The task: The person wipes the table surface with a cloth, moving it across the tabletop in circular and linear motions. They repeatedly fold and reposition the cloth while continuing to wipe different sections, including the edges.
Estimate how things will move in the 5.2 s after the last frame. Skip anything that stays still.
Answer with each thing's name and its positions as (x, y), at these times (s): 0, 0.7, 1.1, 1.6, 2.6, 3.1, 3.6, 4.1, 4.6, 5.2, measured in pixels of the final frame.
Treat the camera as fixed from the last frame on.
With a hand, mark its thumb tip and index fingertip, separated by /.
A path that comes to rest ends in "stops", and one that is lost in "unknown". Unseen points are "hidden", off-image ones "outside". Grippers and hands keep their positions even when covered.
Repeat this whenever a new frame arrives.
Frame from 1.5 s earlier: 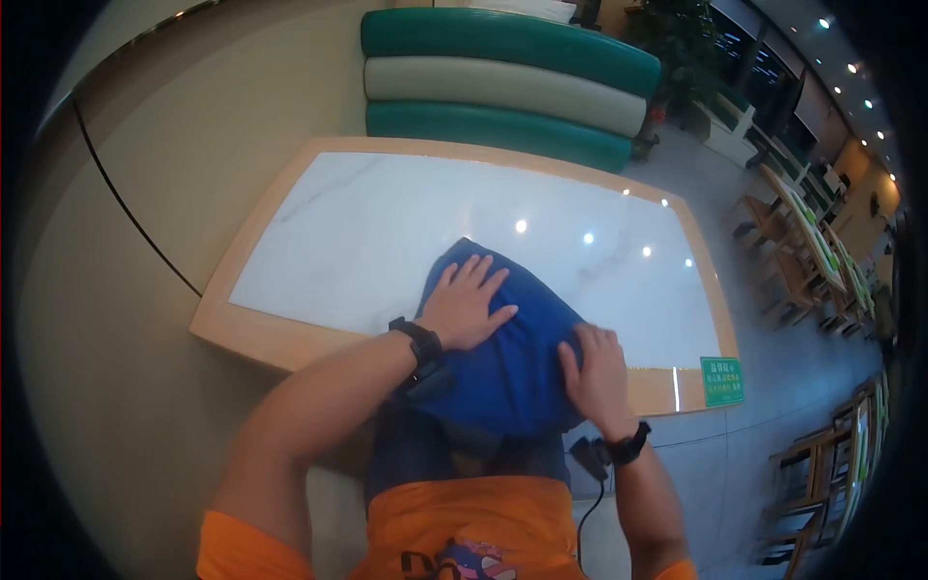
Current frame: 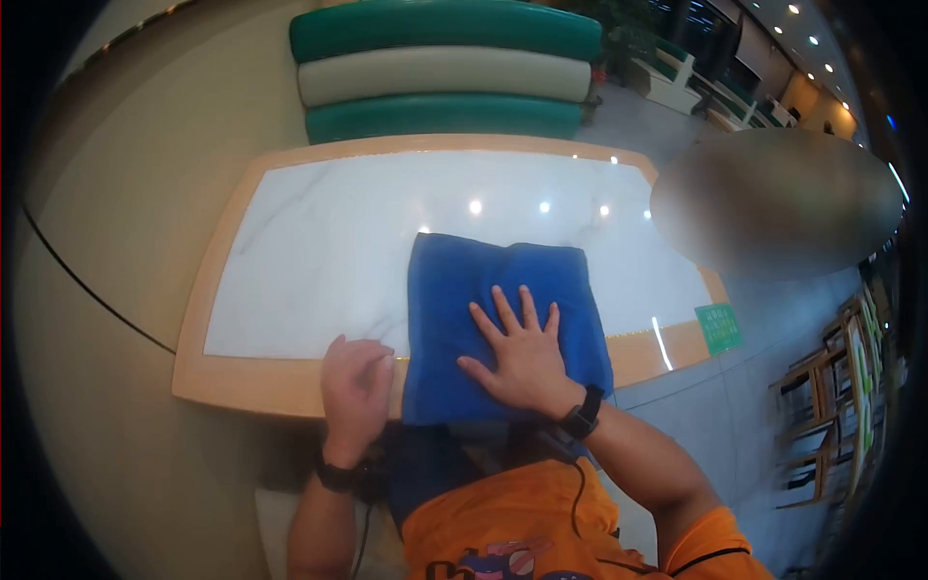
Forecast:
blue cleaning cloth: (505, 328) (491, 339) (487, 337) (481, 333) (694, 319) (571, 307) (530, 269) (692, 277) (425, 245) (635, 215)
left hand: (385, 360)/(385, 357) (388, 361)/(387, 364) (399, 361)/(399, 361) (396, 362)/(397, 360) (371, 355)/(376, 362) (414, 368)/(409, 367) (403, 369)/(397, 372) (410, 365)/(404, 370) (409, 367)/(403, 367) (449, 289)/(443, 295)
right hand: (463, 360)/(477, 303) (451, 363)/(471, 304) (448, 381)/(450, 323) (454, 358)/(459, 307) (703, 322)/(718, 305) (553, 329)/(553, 298) (533, 273)/(536, 243) (687, 267)/(696, 258) (401, 266)/(395, 238) (647, 212)/(657, 205)

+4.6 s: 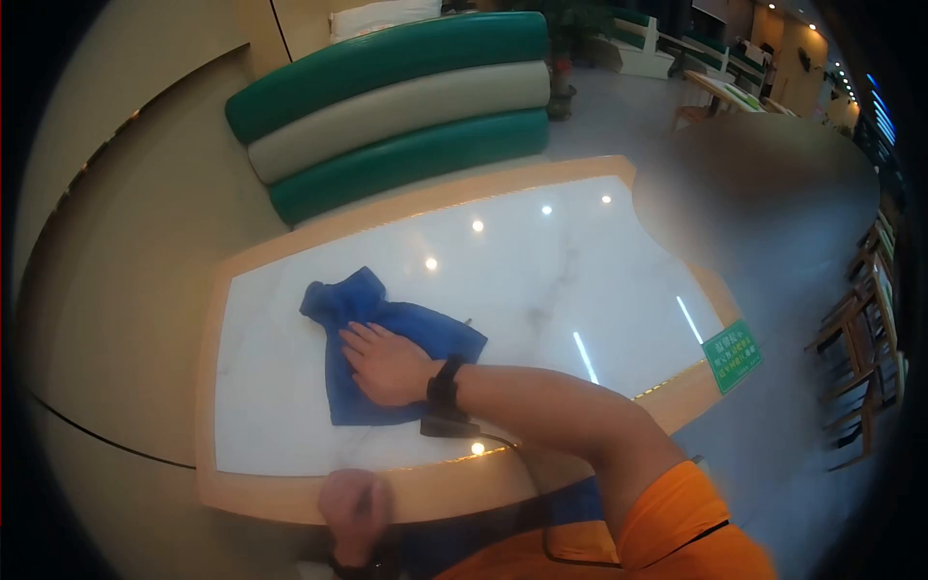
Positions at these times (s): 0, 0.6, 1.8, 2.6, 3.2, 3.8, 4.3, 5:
blue cleaning cloth: (381, 348) (620, 238) (554, 209) (374, 256) (515, 191) (455, 216) (395, 242) (656, 209)
left hand: (378, 484)/(373, 485) (406, 401)/(403, 406) (409, 403)/(395, 412) (411, 410)/(396, 421) (398, 418)/(386, 428) (409, 416)/(395, 424) stops
right hand: (360, 377)/(352, 346) (633, 232)/(645, 219) (558, 207)/(565, 194) (346, 266)/(343, 251) (521, 184)/(527, 186) (611, 173)/(619, 172) (377, 261)/(372, 247) (640, 192)/(647, 191)

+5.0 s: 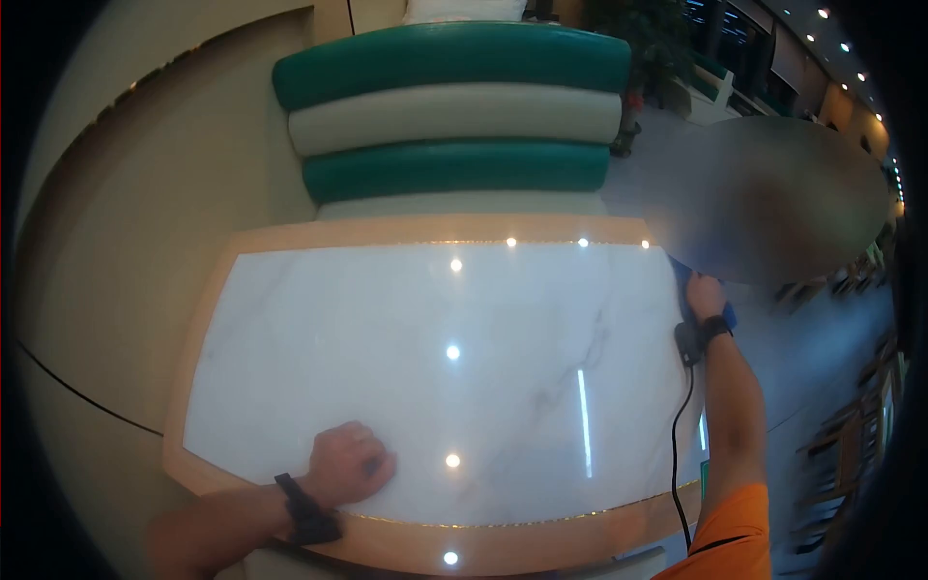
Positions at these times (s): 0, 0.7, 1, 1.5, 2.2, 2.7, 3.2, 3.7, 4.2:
blue cleaning cloth: (702, 290) (386, 327) (451, 305) (704, 332) (418, 365) (732, 383) (418, 445) (671, 413) (592, 480)
left hand: (389, 456)/(372, 463) (390, 452)/(373, 460) (388, 446)/(372, 454) (388, 455)/(369, 462) (371, 423)/(358, 438) (377, 430)/(371, 445) (369, 421)/(367, 439) (372, 426)/(370, 441) (375, 427)/(377, 443)
right hand: (691, 268)/(697, 267) (354, 352)/(355, 333) (437, 320)/(452, 293) (699, 323)/(712, 310) (428, 404)/(421, 375) (728, 380)/(732, 374) (384, 485)/(388, 458) (671, 432)/(692, 409) (562, 509)/(564, 484)

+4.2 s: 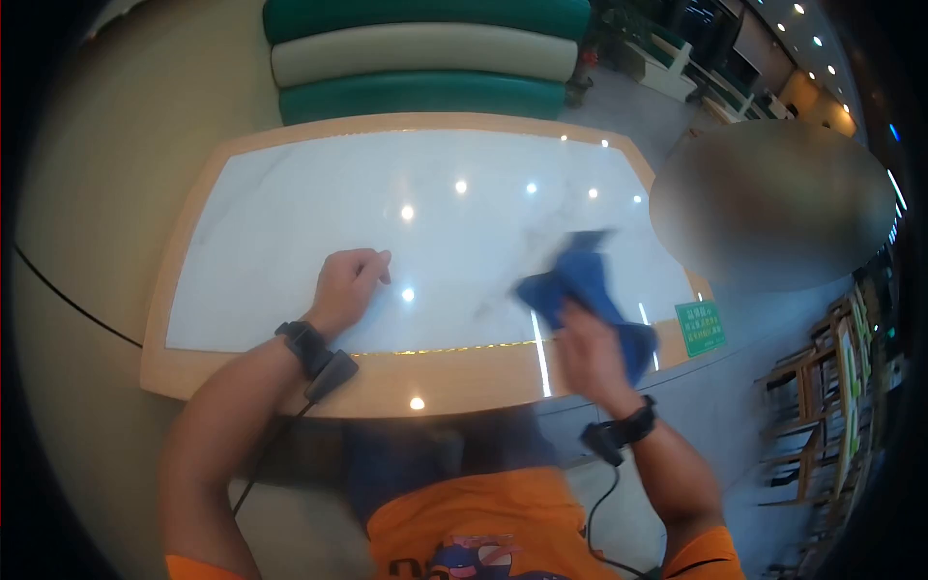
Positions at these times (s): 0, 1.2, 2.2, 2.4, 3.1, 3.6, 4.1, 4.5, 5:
blue cleaning cloth: (586, 302) (699, 317) (508, 264) (630, 239) (674, 246) (400, 195) (672, 213) (527, 165) (487, 136)
left hand: (384, 255)/(382, 282) (393, 269)/(382, 287) (372, 251)/(362, 282) (380, 259)/(367, 286) (393, 267)/(377, 284) (386, 264)/(378, 285) (393, 281)/(378, 292) (396, 286)/(379, 293) (388, 285)/(372, 291)
right hand: (564, 335)/(561, 312) (713, 326)/(720, 306) (484, 287)/(505, 242) (626, 254)/(639, 239) (655, 244)/(662, 241) (380, 218)/(382, 202) (664, 214)/(675, 213) (506, 181)/(498, 173) (500, 138)/(503, 134)

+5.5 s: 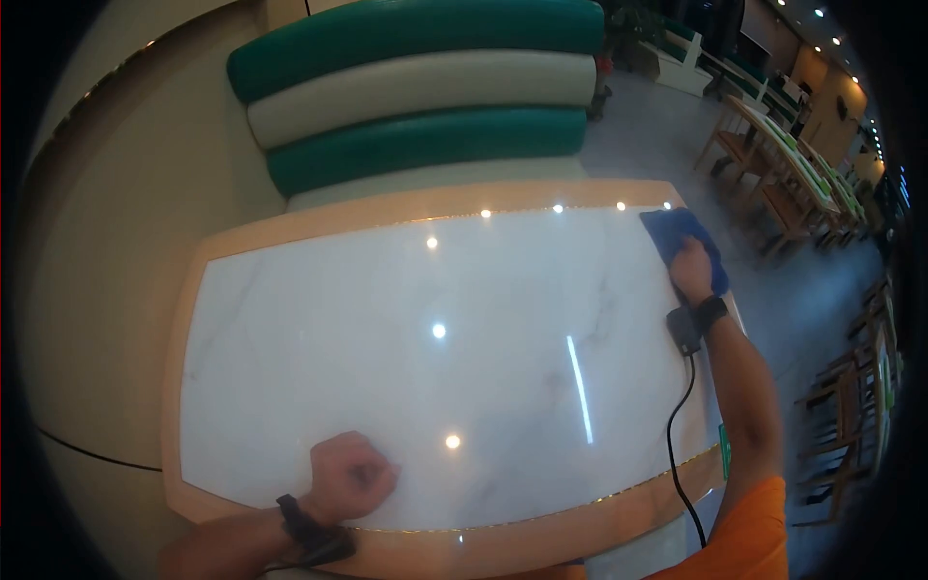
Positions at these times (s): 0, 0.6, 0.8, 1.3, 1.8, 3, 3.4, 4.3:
blue cleaning cloth: (683, 249) (374, 236) (457, 211) (643, 190) (720, 328) (647, 209) (695, 403) (587, 195)
right hand: (681, 250)/(681, 236) (357, 239)/(363, 223) (456, 199)/(468, 187) (657, 180)/(663, 175) (737, 347)/(743, 321) (644, 211)/(641, 198) (696, 448)/(694, 419) (588, 183)/(595, 170)

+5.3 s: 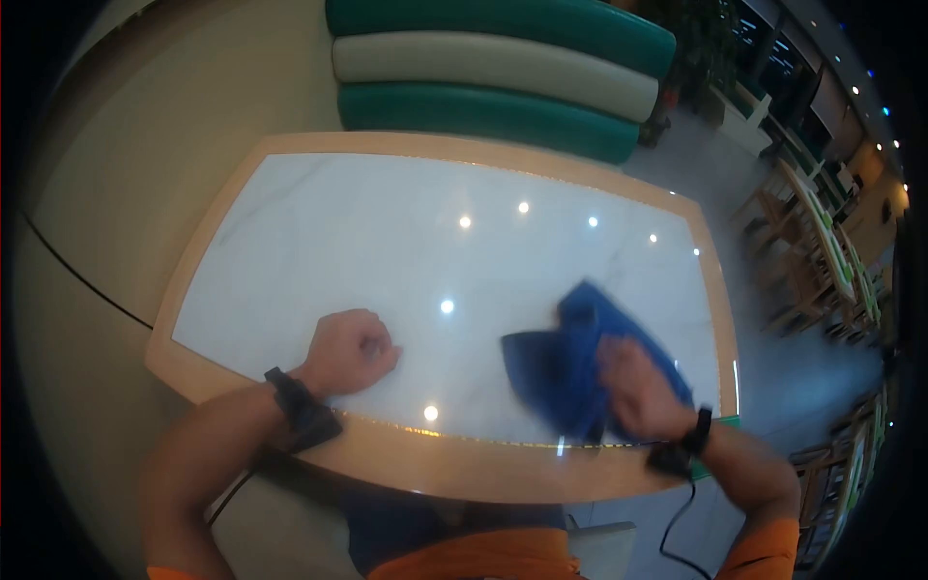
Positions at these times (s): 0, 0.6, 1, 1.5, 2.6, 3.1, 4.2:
blue cleaning cloth: (587, 367) (593, 191) (492, 350) (495, 367) (440, 431) (489, 188) (369, 420)
left hand: (393, 350)/(377, 353) (385, 347)/(369, 353) (379, 338)/(366, 343) (383, 343)/(368, 349) (365, 307)/(348, 333) (317, 341)/(298, 355) (291, 318)/(291, 351)
right hand: (620, 398)/(601, 380) (582, 188)/(574, 177) (508, 406)/(477, 391) (523, 379)/(490, 364) (453, 490)/(422, 468) (479, 195)/(478, 177) (377, 485)/(350, 460)

